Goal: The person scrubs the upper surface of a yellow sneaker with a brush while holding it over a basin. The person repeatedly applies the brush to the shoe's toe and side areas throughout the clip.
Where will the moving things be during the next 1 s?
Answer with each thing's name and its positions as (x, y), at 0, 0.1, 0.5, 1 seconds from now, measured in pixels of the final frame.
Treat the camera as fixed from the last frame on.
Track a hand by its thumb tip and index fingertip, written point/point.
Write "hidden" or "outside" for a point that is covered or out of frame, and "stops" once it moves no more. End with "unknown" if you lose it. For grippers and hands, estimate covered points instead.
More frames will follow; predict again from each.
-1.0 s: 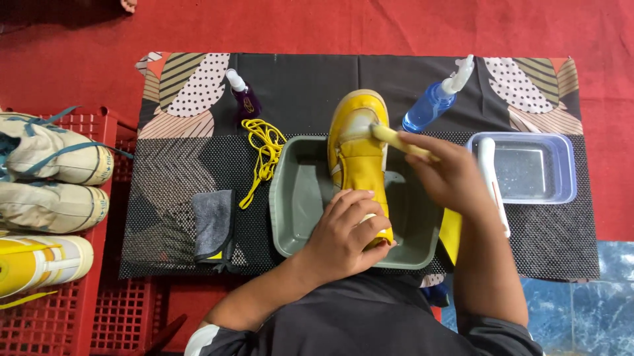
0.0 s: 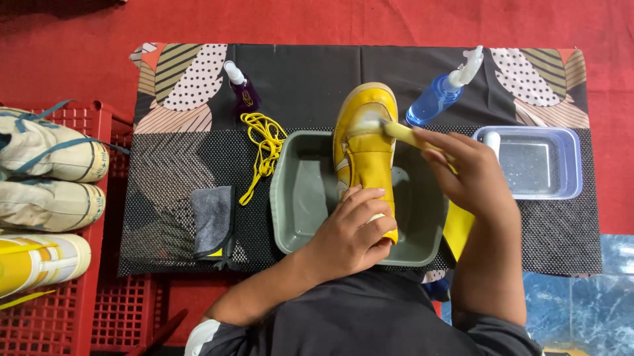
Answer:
pale yellow scrubbing brush: (413, 138) (419, 142) (404, 113) (376, 130)
right hand: (428, 154)/(418, 129) (433, 160)/(425, 134) (421, 133)/(412, 105) (394, 149)/(381, 121)

